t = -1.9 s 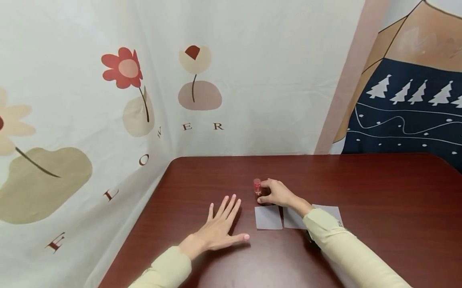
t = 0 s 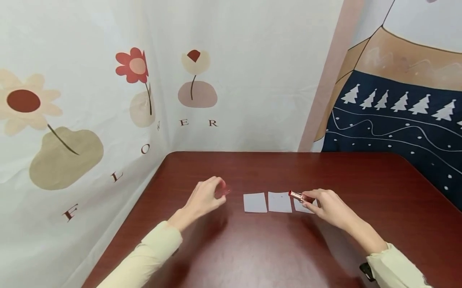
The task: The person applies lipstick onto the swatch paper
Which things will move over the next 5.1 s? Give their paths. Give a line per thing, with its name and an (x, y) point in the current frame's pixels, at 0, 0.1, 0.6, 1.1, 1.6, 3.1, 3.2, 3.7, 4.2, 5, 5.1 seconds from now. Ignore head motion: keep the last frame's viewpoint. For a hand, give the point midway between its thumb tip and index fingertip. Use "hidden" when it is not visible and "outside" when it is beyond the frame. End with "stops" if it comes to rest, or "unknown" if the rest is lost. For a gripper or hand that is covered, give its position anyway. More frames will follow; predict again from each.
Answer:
red lipstick in gold tube: (301, 198) (302, 198) (308, 199) (301, 198) (280, 202) (273, 202) (273, 203) (274, 190) (271, 189) (264, 187) (263, 188)
translucent pink lipstick cap: (223, 190) (227, 184) (241, 182) stops
left hand: (217, 193) (222, 189) (236, 183) (242, 179) (278, 196) (272, 197) (271, 198) (244, 198) (245, 202) unknown
right hand: (297, 203) (297, 204) (304, 205) (295, 205) (277, 207) (271, 208) (270, 206) (269, 192) (264, 192) (257, 189) (257, 189)

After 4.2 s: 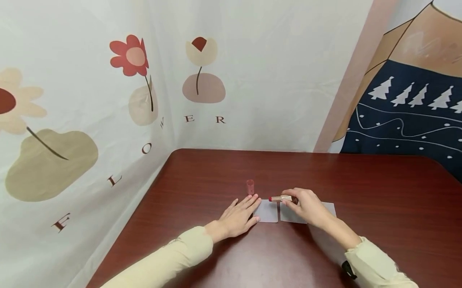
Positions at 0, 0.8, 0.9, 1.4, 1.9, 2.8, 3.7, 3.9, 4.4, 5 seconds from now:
red lipstick in gold tube: (284, 198) (277, 195) (276, 196) (276, 197) (275, 197) (275, 199) stops
right hand: (276, 201) (268, 196) (268, 197) (268, 198) (267, 198) (267, 199) stops

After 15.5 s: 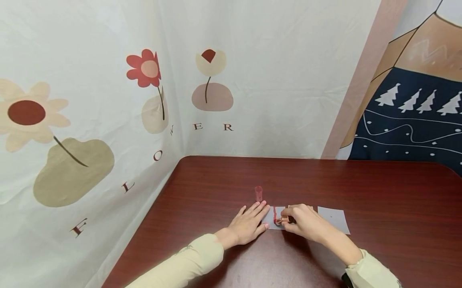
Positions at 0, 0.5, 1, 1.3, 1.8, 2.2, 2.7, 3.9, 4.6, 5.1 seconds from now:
red lipstick in gold tube: (284, 220) (285, 220) (284, 222) (284, 222) (285, 223) (285, 224) (286, 226) (316, 215) (325, 203) (313, 201)
right hand: (276, 224) (277, 224) (277, 225) (278, 226) (279, 227) (281, 228) (280, 230) (307, 220) (313, 206) (305, 203)

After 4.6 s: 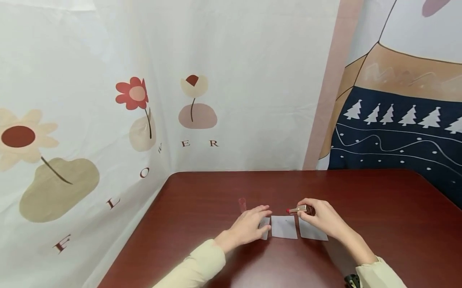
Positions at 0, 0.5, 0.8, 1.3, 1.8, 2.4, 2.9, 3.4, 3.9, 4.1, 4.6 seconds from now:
red lipstick in gold tube: (302, 209) (292, 208) (288, 208) (288, 208) (287, 208) (286, 209) (287, 209) (288, 213) (289, 216) stops
right hand: (292, 213) (285, 211) (281, 211) (280, 213) (279, 213) (278, 214) (278, 215) (279, 217) (281, 219) stops

